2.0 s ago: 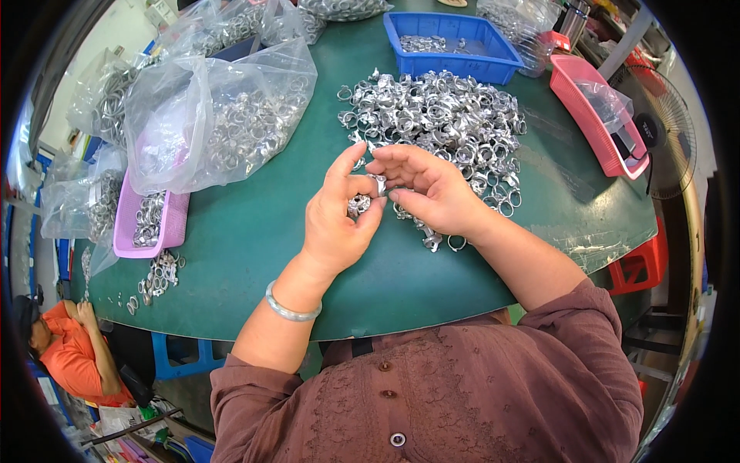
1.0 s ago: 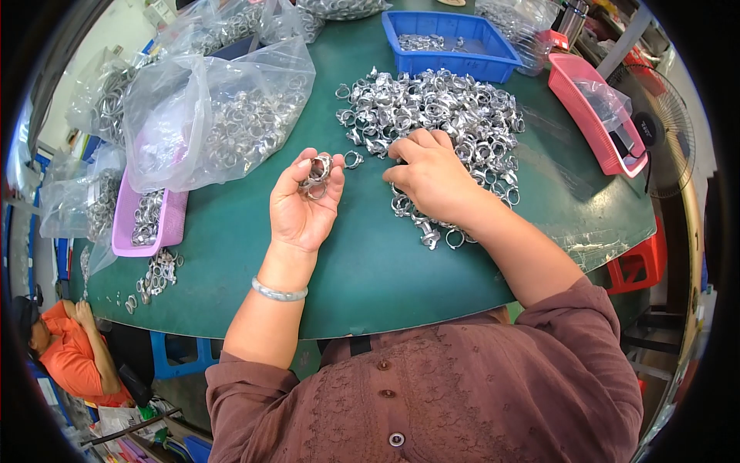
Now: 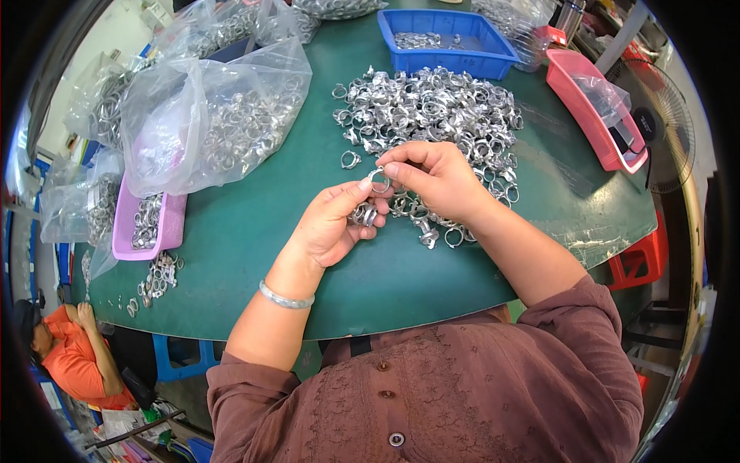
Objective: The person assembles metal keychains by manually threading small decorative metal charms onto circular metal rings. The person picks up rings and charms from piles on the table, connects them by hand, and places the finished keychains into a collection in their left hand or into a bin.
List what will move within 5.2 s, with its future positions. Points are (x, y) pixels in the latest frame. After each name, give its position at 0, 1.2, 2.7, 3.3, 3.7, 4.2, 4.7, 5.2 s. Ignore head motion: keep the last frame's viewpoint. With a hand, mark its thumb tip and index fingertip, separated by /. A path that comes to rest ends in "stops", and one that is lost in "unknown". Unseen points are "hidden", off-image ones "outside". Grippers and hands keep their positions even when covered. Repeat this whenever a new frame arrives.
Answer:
bunch of silver metal rings: (363, 214) (340, 196) (364, 212) (360, 208) (343, 191) (344, 202) (359, 214) (359, 209)
silver metal ring: (379, 181) (348, 162) hidden hidden hidden hidden hidden hidden
silver metal ring: hidden hidden (374, 182) (366, 178) (335, 171) hidden hidden hidden
silver metal ring: hidden hidden hidden hidden hidden (384, 182) (384, 178) (363, 176)
left hand: (366, 178)/(386, 191) (329, 169)/(344, 153) (354, 171)/(382, 188) (345, 170)/(377, 178) (312, 161)/(345, 154) (335, 169)/(350, 163) (361, 180)/(370, 178) (347, 177)/(376, 171)
right hand: (389, 168)/(380, 166) (398, 170)/(384, 155) (392, 188)/(382, 176) (403, 167)/(393, 154) (399, 216)/(391, 186) (396, 196)/(377, 157) (396, 190)/(376, 144) (389, 192)/(375, 140)

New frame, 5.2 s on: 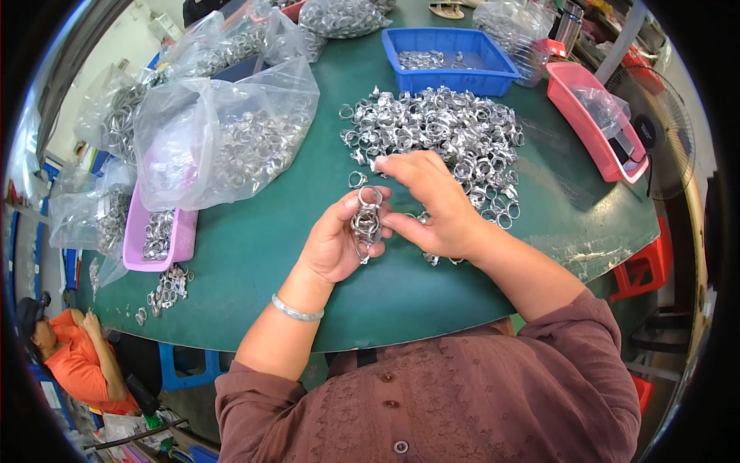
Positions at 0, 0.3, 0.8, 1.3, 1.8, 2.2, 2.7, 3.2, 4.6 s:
bunch of silver metal rings: (367, 228) (356, 235) (352, 241) (312, 203) (163, 167) hidden hidden hidden hidden
silver metal ring: (370, 197) (357, 211) (371, 214) (313, 172) hidden hidden hidden hidden hidden
silver metal ring: hidden hidden hidden hidden hidden hidden (388, 197) (374, 201) (374, 213)
left hand: (355, 198)/(382, 191) (333, 208)/(375, 200) (357, 221)/(379, 197) (303, 174)/(318, 166) (150, 140)/(155, 143) (165, 92)/(190, 96) (281, 171)/(282, 159) (362, 202)/(375, 204) (364, 215)/(385, 217)
right hand: (394, 212)/(381, 163) (404, 197)/(398, 161) (408, 192)/(399, 178) (401, 235)/(404, 215) (395, 218)/(395, 210) (387, 227)/(385, 217) (390, 212)/(381, 179) (388, 218)/(382, 179) (387, 224)/(372, 178)

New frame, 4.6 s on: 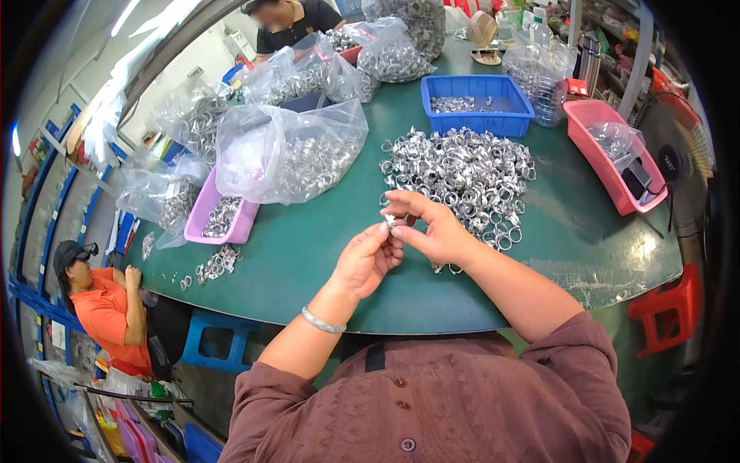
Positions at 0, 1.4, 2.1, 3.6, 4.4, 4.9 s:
silver metal ring: (390, 221) (383, 214) (397, 235) hidden hidden hidden
small bunch of silver metal rings: hidden hidden hidden (397, 229) (357, 199) (382, 220)
left hand: (382, 222)/(399, 227) (376, 189)/(390, 191) (403, 204)/(419, 218) (404, 205)/(412, 203) (344, 174)/(356, 176) (392, 194)/(396, 199)
right hand: (398, 230)/(390, 193) (438, 229)/(441, 226) (426, 205)/(421, 204) (419, 216)/(407, 194) (400, 206)/(392, 193) (407, 211)/(402, 192)

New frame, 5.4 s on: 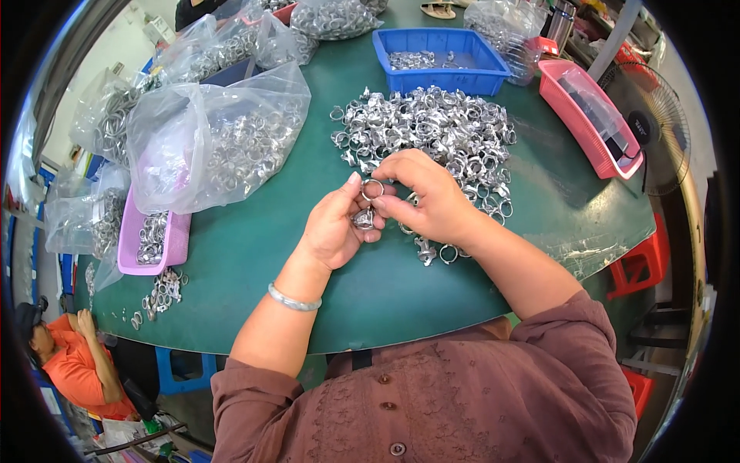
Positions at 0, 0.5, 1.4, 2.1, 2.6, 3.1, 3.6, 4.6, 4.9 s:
silver metal ring: (372, 189) (354, 181) hidden hidden hidden hidden hidden hidden hidden
small bunch of silver metal rings: (363, 219) (355, 213) (367, 224) (369, 217) (355, 202) (355, 202) (345, 197) (365, 219) (360, 206)
silver metal ring: hidden (409, 224) (386, 191) (387, 191) (386, 185) (385, 185) (351, 175) hidden hidden
left hand: (352, 173)/(383, 190) (336, 167)/(371, 180) (375, 186)/(384, 194) (375, 187)/(389, 181) (385, 200)/(376, 163) (385, 204)/(381, 170) (333, 179)/(345, 160) (365, 180)/(384, 188) (384, 195)/(381, 183)
right hand: (387, 198)/(380, 175) (412, 235)/(419, 214) (403, 196)/(398, 194) (404, 190)/(391, 163) (407, 191)/(395, 147) (406, 190)/(393, 148) (402, 178)/(407, 165) (399, 179)/(400, 172) (397, 186)/(392, 176)

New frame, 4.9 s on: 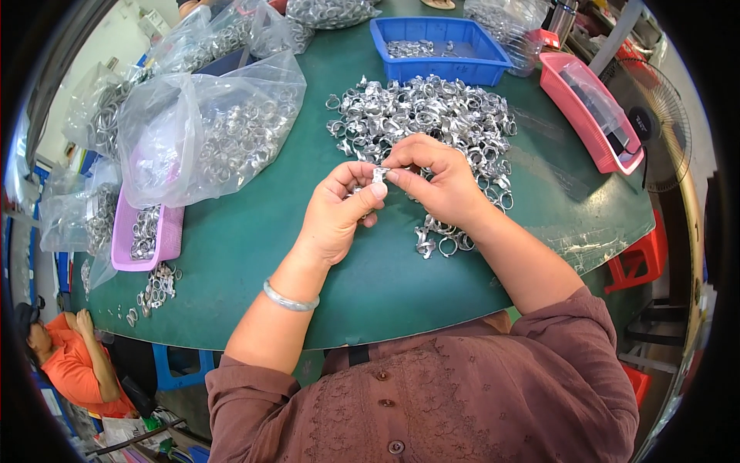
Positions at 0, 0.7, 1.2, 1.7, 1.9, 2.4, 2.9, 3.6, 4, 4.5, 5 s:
left hand: (382, 185)/(378, 173) (394, 198)/(378, 173) (398, 200)/(377, 178) (395, 197)/(375, 179) (394, 200)/(376, 179) (393, 199)/(373, 179) (389, 199)/(375, 180) (382, 194)/(370, 173) (384, 192)/(377, 167) (383, 191)/(378, 171) (382, 186)/(378, 172)
right hand: (395, 176)/(390, 165) (395, 183)/(384, 174) (394, 192)/(378, 182) (393, 191)/(377, 182) (392, 186)/(379, 181) (393, 183)/(383, 175) (393, 186)/(389, 183) (395, 182)/(391, 164) (397, 173)/(388, 171) (396, 173)/(388, 174) (394, 191)/(378, 169)

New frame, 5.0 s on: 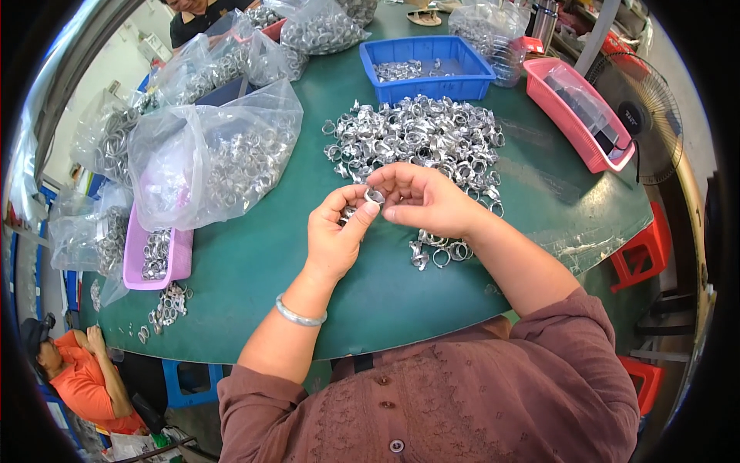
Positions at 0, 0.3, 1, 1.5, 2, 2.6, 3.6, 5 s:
small bunch of silver metal rings: (348, 214) (364, 231) hidden hidden (352, 217) (350, 217) (349, 215) (341, 212)
silver metal ring: (375, 197) (383, 202) (368, 224) (371, 197) (372, 201) (368, 197) (368, 197) hidden
silver metal ring: hidden hidden hidden hidden (413, 185) (397, 187) (393, 189) (424, 47)
left hand: (375, 205)/(371, 192) (368, 198)/(378, 189) (364, 208)/(372, 180) (374, 208)/(377, 186) (383, 218)/(375, 183) (378, 213)/(370, 182) (377, 212)/(368, 181) (329, 183)/(349, 182)
right hand: (386, 209)/(371, 190) (383, 213)/(367, 190) (385, 220)/(378, 213) (391, 206)/(381, 191) (401, 199)/(388, 173) (393, 203)/(381, 176) (389, 206)/(390, 173) (418, 59)/(429, 27)

